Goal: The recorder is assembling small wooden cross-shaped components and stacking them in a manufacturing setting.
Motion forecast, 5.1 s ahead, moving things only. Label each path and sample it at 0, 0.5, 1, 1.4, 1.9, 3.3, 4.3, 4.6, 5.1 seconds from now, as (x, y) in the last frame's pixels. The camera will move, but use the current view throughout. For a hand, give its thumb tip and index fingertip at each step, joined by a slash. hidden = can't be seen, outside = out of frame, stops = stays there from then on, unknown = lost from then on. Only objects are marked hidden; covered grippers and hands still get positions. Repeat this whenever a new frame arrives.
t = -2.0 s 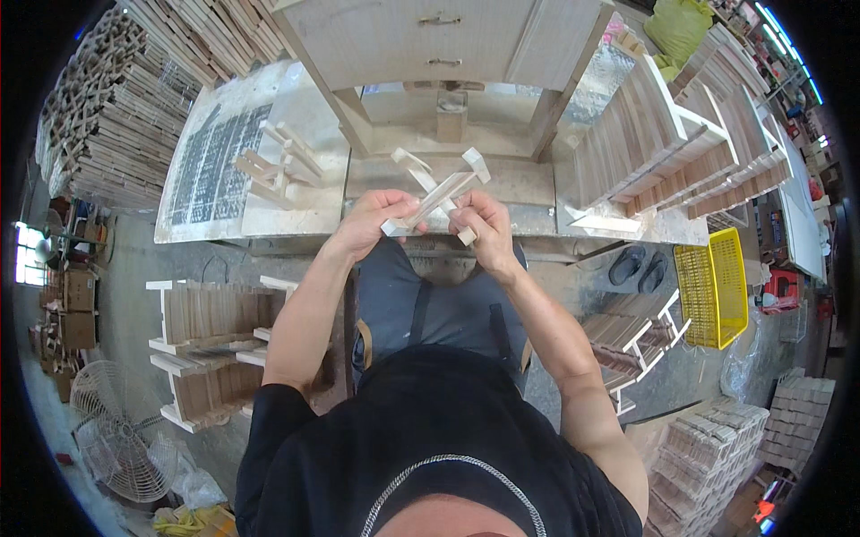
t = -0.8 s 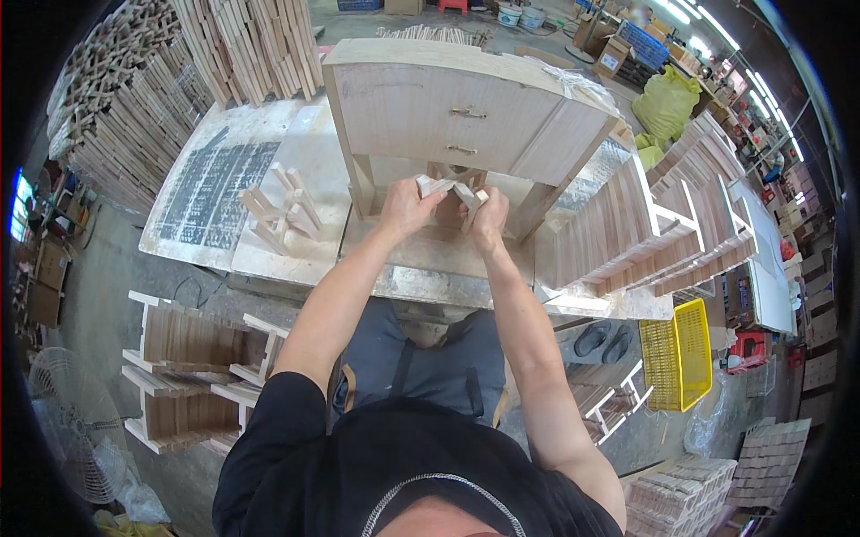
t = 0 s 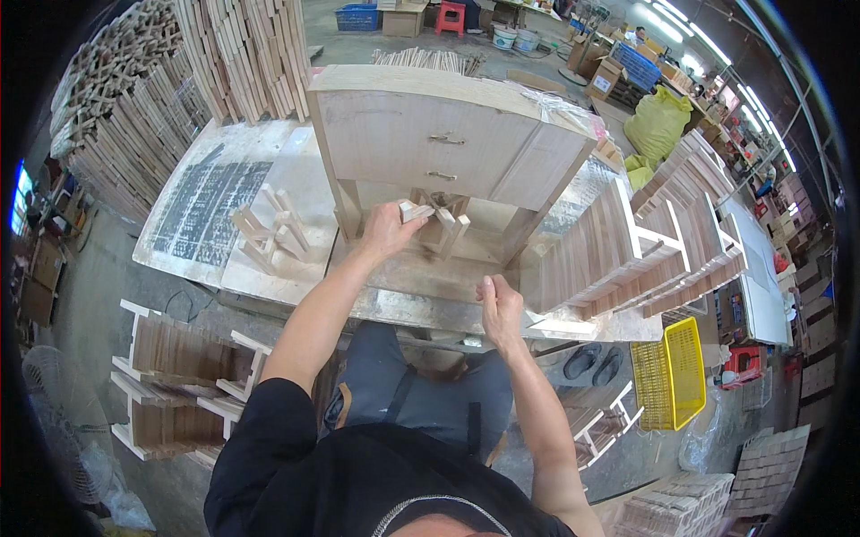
wooden cross-shaped stand: (435, 223) (434, 221) (420, 259) (333, 315) (254, 204) (268, 233) stops
left hand: (423, 219)/(416, 212) (424, 216)/(418, 210) (403, 250)/(396, 250) (303, 271)/(313, 288) (277, 251)/(255, 242) (275, 257)/(262, 236) (243, 287)/(215, 270) (214, 439)/(199, 430) (232, 451)/(225, 453)
right hand: (486, 278)/(482, 287) (466, 277)/(471, 278) (484, 281)/(478, 262) (392, 312)/(379, 292) (286, 188)/(292, 183) (297, 215)/(305, 216) (298, 253)/(317, 228) (311, 257)/(325, 223) (387, 321)/(388, 284)

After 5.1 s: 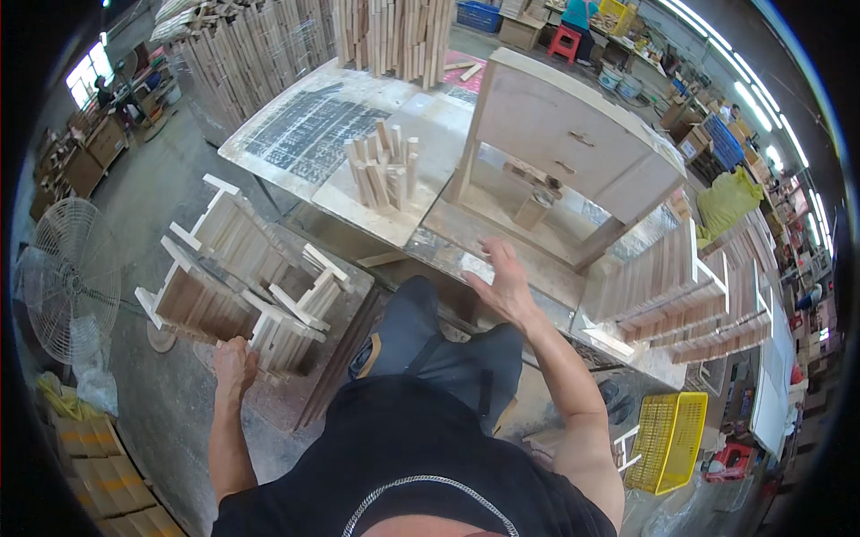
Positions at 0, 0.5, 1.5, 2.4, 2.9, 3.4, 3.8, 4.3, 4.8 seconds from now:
H-shaped wooden frame: hidden (250, 337) (413, 274) (507, 298) (500, 280) (504, 282) (476, 263) (511, 241) (532, 203)
H-shaped wooden frame: hidden hidden (713, 282) (505, 273) (498, 281) (505, 285) (472, 264) (509, 243) (538, 215)
left hand: (253, 355)/(245, 354) (243, 356)/(232, 352) (390, 290)/(404, 296) (476, 305)/(484, 291) (480, 282)/(483, 290) (480, 288)/(482, 298) (454, 270)/(457, 276) (485, 250)/(485, 239) (518, 209)/(509, 202)
right hand: (469, 274)/(482, 242) (501, 293)/(515, 261) (719, 297)/(721, 280) (512, 316)/(518, 296) (504, 304)/(504, 291) (512, 302)/(511, 293) (486, 283)/(482, 277) (510, 267)/(508, 261) (532, 218)/(533, 222)

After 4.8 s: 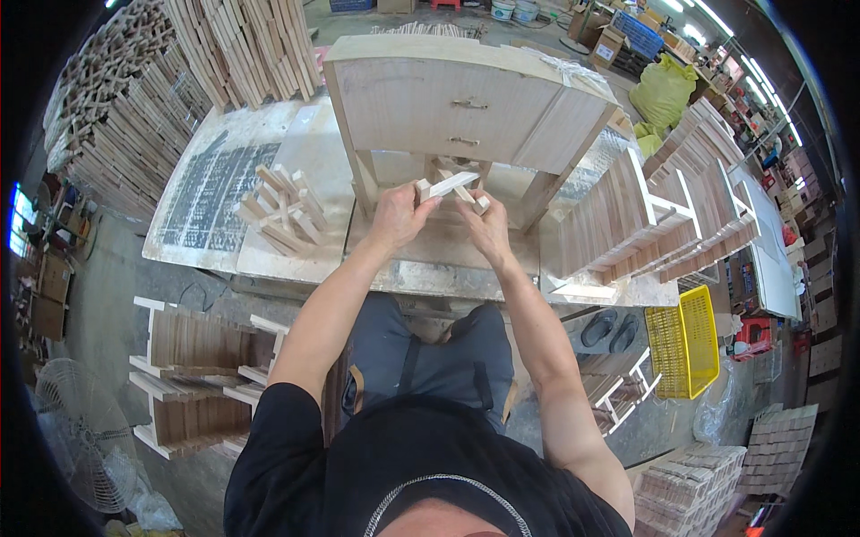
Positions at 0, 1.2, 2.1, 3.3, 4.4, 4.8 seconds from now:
H-shaped wooden frame: (450, 185) (437, 180) (439, 179) (338, 246) (298, 186) (302, 193)
H-shaped wooden frame: (462, 193) (465, 188) (467, 186) (351, 245) (298, 184) (302, 193)
left hand: (437, 198)/(426, 193) (435, 187)/(422, 184) (437, 187)/(424, 185) (286, 243)/(303, 247) (310, 237)/(270, 222) (326, 230)/(275, 222)
right hand: (457, 199)/(461, 202) (457, 194)/(472, 194) (462, 193)/(473, 193) (404, 250)/(380, 236) (312, 169)/(324, 165) (319, 156)/(336, 173)

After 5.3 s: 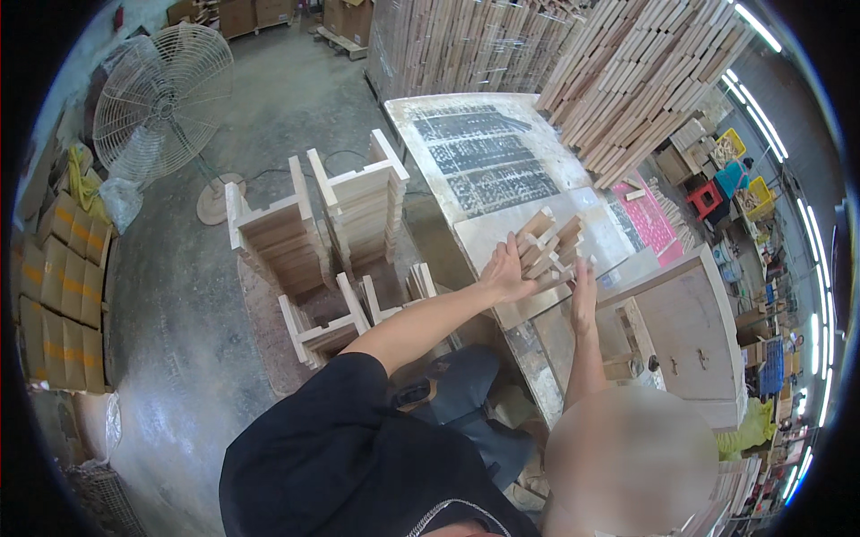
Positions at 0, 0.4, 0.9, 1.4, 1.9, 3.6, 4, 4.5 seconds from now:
H-shaped wooden frame: (552, 248) (553, 251) (557, 254) (551, 249) (549, 252) (555, 276) hidden hidden
H-shaped wooden frame: (552, 248) (553, 251) (557, 254) (551, 249) (549, 252) (555, 276) hidden hidden
H-shaped wooden frame: hidden hidden hidden hidden hidden (395, 322) (540, 400) (492, 406)
left hand: (533, 285)/(509, 236) (529, 280)/(508, 236) (528, 282)/(513, 243) (520, 272)/(522, 244) (514, 275)/(513, 243) (383, 345)/(383, 337) (503, 419)/(508, 412) (516, 401)/(517, 407)
right hand: (582, 261)/(575, 260) (531, 277)/(563, 259) (541, 281)/(568, 263) (541, 274)/(567, 257) (537, 273)/(558, 258) (546, 438)/(574, 420) (684, 526)/(692, 523) (688, 506)/(688, 512)

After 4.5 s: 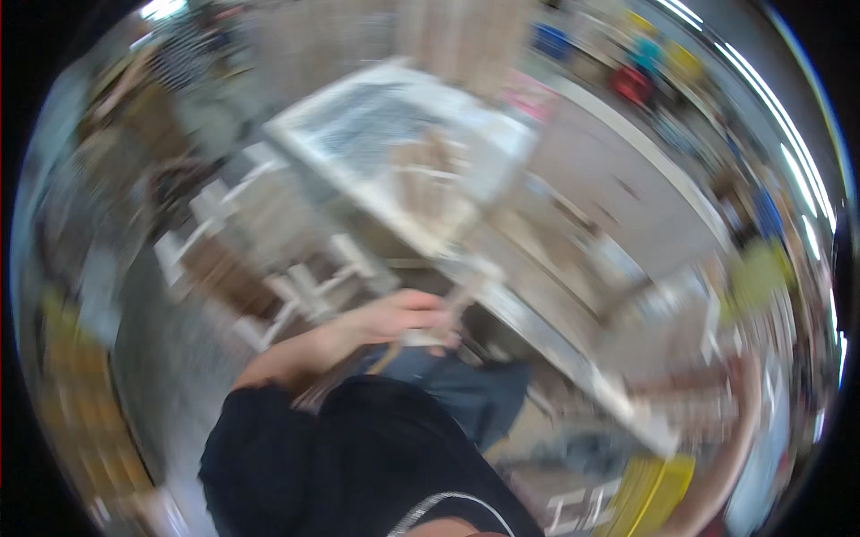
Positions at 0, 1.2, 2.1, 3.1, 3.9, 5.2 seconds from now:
H-shaped wooden frame: (427, 329) (455, 267) (544, 357) (544, 276) (564, 230) (559, 268)
H-shaped wooden frame: hidden (796, 336) (557, 326) (546, 276) (580, 246) (562, 269)
left hand: (446, 315)/(457, 322) (443, 295)/(455, 287) (507, 354)/(526, 338) (518, 286)/(521, 271) (559, 236)/(552, 229) (541, 263)/(529, 253)
right hand: (725, 363)/(729, 370) (770, 382)/(778, 373) (537, 361)/(549, 349) (567, 296)/(546, 288) (571, 255)/(582, 269) (563, 291)/(567, 304)

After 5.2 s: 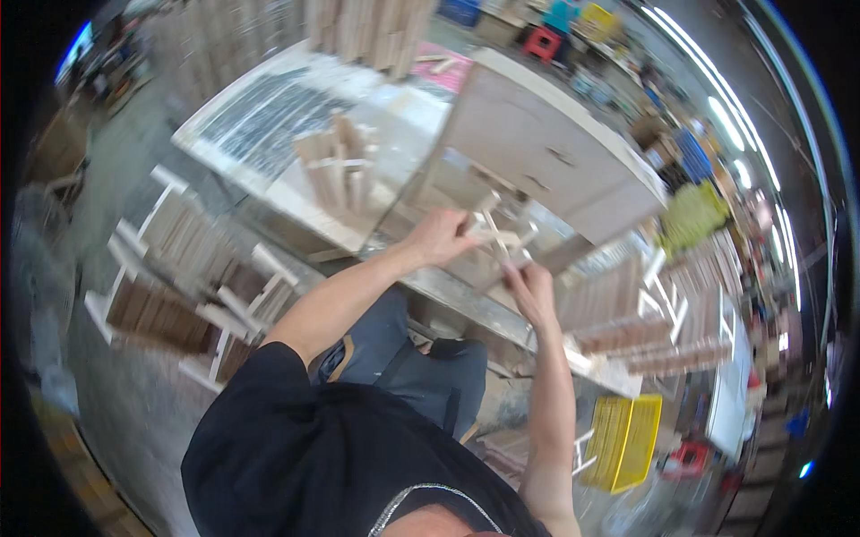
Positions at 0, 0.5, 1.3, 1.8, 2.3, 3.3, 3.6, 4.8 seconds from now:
nested stack of wooden cross stands: (336, 168) (336, 168) (336, 168) (336, 168) (340, 159) (338, 151) (343, 150) (339, 158)
H-shaped wooden frame: (494, 242) (418, 170) (355, 126) (357, 141) (353, 153) (356, 149) (360, 150) (351, 157)
H-shaped wooden frame: (499, 243) (421, 170) (355, 124) (357, 140) (353, 153) (356, 149) (360, 150) (351, 157)
left hand: (475, 240)/(461, 232) (334, 192)/(296, 176) (347, 201)/(316, 172) (347, 201)/(318, 176) (356, 208)/(321, 178) (358, 196)/(318, 164) (359, 194)/(319, 168) (356, 198)/(316, 177)
right hand: (502, 265)/(509, 277) (454, 195)/(459, 174) (385, 115)/(386, 121) (385, 133)/(391, 136) (381, 139)/(400, 154) (371, 176)/(398, 139) (366, 176)/(392, 147) (357, 176)/(364, 173)

